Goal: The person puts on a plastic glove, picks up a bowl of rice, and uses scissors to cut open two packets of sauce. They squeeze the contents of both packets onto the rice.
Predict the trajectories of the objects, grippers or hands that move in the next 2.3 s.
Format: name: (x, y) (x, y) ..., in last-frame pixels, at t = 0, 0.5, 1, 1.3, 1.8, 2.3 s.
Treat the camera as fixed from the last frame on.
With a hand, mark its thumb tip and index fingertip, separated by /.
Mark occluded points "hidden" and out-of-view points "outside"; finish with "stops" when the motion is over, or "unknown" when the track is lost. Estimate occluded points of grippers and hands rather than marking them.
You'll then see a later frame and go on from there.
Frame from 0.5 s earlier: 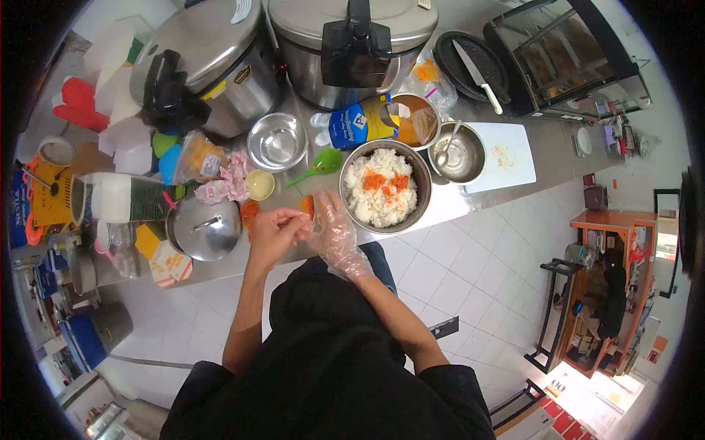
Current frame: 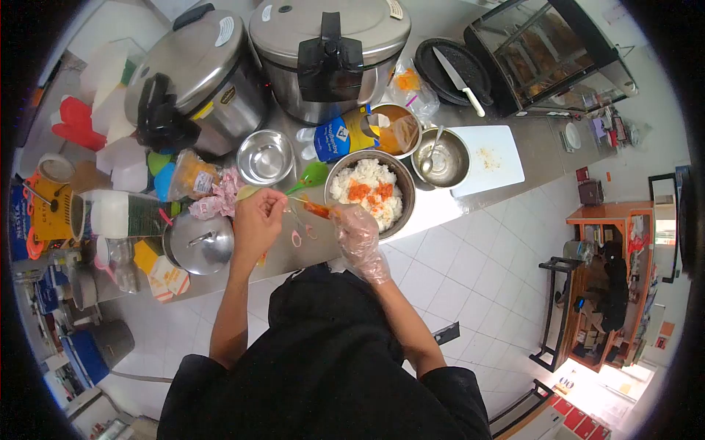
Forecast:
small clear packet of orange-red sauce: (316, 209) (361, 198) (375, 196) (381, 204) (370, 217) (374, 216)
left hand: (283, 198)/(282, 198) (353, 194)/(357, 180) (355, 169)/(354, 164) (358, 189)/(356, 188) (353, 210)/(351, 209) (361, 214)/(356, 213)
right hand: (337, 216)/(333, 207) (376, 211)/(370, 198) (393, 204)/(389, 191) (399, 189)/(381, 184) (364, 224)/(357, 214) (367, 220)/(366, 224)

